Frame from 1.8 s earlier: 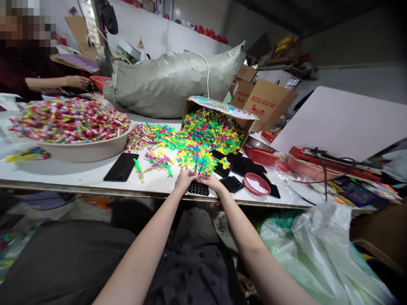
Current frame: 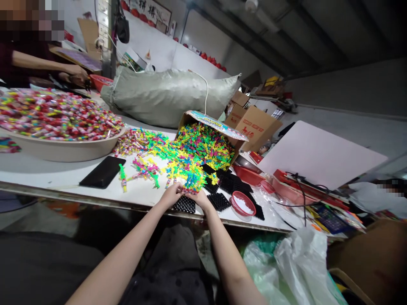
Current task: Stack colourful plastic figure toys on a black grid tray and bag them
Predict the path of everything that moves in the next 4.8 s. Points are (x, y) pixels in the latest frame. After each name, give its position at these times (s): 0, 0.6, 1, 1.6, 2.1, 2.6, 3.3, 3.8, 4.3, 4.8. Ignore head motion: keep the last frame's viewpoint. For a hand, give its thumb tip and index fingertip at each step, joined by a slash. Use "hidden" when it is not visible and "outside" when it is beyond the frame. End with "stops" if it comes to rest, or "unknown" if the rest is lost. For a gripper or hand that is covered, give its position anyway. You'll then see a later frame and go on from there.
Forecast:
pink and yellow plastic figure toy: hidden hidden hidden hidden hidden hidden hidden (147, 171) (140, 171) (166, 182)
left hand: (183, 192)/(183, 191) (183, 192)/(182, 191) (183, 194)/(183, 189) (183, 192)/(182, 190) (183, 193)/(183, 190) (169, 192)/(169, 180) (118, 187)/(117, 186) (151, 181)/(149, 183) (133, 178)/(129, 178) (174, 186)/(173, 184)
right hand: (185, 195)/(185, 188) (186, 194)/(186, 188) (186, 195)/(186, 188) (188, 195)/(187, 192) (188, 194)/(188, 189) (192, 199)/(194, 188) (197, 202)/(194, 199) stops

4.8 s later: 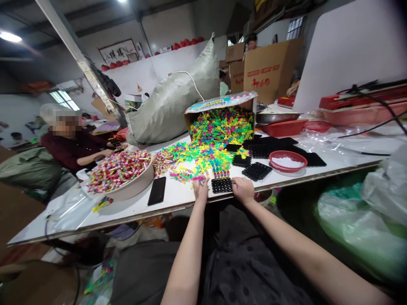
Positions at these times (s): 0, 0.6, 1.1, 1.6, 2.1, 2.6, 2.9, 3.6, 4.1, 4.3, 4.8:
pink and yellow plastic figure toy: (199, 179) (207, 175) (208, 175) (210, 173) (211, 170) stops
left hand: (207, 178)/(206, 177) (213, 178)/(211, 179) (214, 177)/(211, 178) (216, 177)/(212, 178) (216, 179)/(213, 178) (213, 181)/(212, 178) stops
right hand: (235, 184)/(232, 181) (235, 184)/(232, 181) (236, 184)/(232, 181) (237, 184)/(232, 181) (237, 184)/(232, 181) (236, 184)/(232, 182) (236, 184)/(232, 181) (219, 188)/(213, 180) stops

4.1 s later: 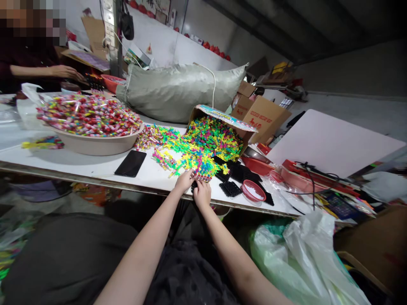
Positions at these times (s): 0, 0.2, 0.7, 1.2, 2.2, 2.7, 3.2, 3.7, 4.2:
black grid tray: (195, 186) (195, 186) (195, 186) (194, 186) (199, 187) (205, 186) stops
green plastic figure toy: hidden hidden hidden hidden (176, 169) (176, 170) (199, 190) (222, 176) (218, 175)
left hand: (195, 177)/(196, 172) (195, 178)/(196, 173) (194, 178)/(196, 174) (196, 178)/(196, 174) (194, 178)/(193, 175) (171, 177)/(170, 172) (193, 204)/(186, 207) (173, 216)/(173, 216) (173, 216)/(172, 217)
right hand: (198, 188)/(195, 179) (198, 187)/(195, 179) (198, 188)/(195, 179) (198, 188)/(195, 180) (207, 191)/(203, 184) (210, 202)/(204, 197) (195, 202)/(192, 200) (216, 184)/(215, 182) (213, 182)/(212, 181)

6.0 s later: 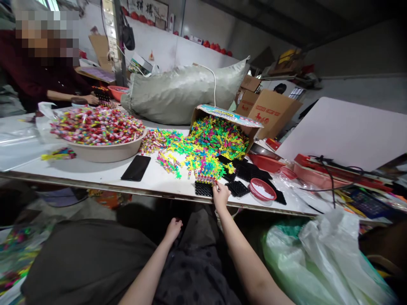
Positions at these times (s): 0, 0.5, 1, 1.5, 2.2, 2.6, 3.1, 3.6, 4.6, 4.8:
green and blue plastic figure toy: (176, 171) (176, 171) (176, 171) (176, 171) (176, 171) (177, 169) (184, 171) (193, 203) (186, 199) (194, 195)
left hand: (180, 220)/(181, 222) (184, 225)/(185, 225) (184, 225)/(186, 225) (185, 225)/(186, 227) (185, 228)/(186, 223) (185, 225)/(187, 223) (187, 226)/(188, 224) (176, 214)/(170, 202) (182, 214)/(185, 214) (185, 216)/(187, 212)
right hand: (216, 184)/(214, 183) (215, 184)/(216, 182) (214, 185)/(215, 185) (213, 186)/(214, 184) (185, 179)/(186, 174) (178, 173)/(181, 169) (179, 174)/(179, 174) (196, 198)/(198, 201) (182, 213)/(182, 211) (191, 204)/(192, 202)

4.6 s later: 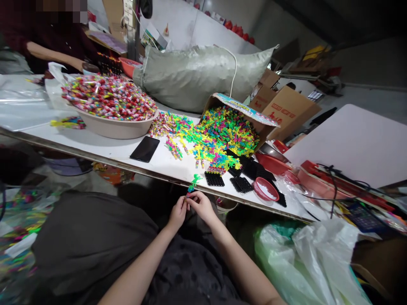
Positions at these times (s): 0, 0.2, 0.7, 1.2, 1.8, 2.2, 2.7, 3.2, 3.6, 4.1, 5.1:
green and blue plastic figure toy: (192, 186) (202, 184) (234, 167) (230, 166) (228, 165) (225, 163) (227, 165) (228, 163) (227, 164) (226, 164) hidden
left hand: (187, 201)/(190, 201) (189, 203)/(191, 199) (189, 205)/(190, 201) (188, 205)/(190, 201) (188, 205)/(190, 201) (191, 205)/(196, 202) (207, 196)/(216, 185) (205, 197)/(215, 185) (202, 197)/(215, 185) (208, 199)/(215, 184) (181, 155)/(180, 151)
right hand: (188, 200)/(188, 198) (198, 192)/(199, 191) (226, 175)/(226, 175) (222, 175)/(222, 174) (221, 174)/(222, 174) (221, 173)/(220, 175) (221, 174)/(220, 176) (220, 173)/(220, 176) (220, 174)/(220, 177) (219, 174)/(220, 176) (197, 173)/(193, 170)

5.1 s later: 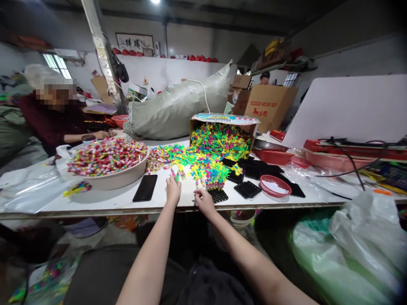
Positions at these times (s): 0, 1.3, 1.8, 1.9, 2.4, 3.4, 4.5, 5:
pink plastic figure toy: (173, 175) (179, 179) (184, 180) (180, 178) (163, 169) (164, 169) (168, 170) (171, 173)
yellow plastic figure toy: hidden hidden hidden hidden (181, 169) (185, 181) (210, 183) hidden
left hand: (178, 182)/(177, 178) (177, 181)/(175, 180) (180, 183)/(177, 182) (179, 182)/(176, 181) (171, 178)/(171, 178) (169, 176)/(171, 178) (172, 177)/(175, 180) (176, 178)/(174, 179)
right hand: (197, 195)/(193, 193) (191, 181)/(189, 187) (194, 179)/(193, 182) (189, 176)/(191, 175) (180, 171)/(182, 164) (186, 186)/(186, 184) (211, 199)/(211, 191) (184, 187)/(185, 181)

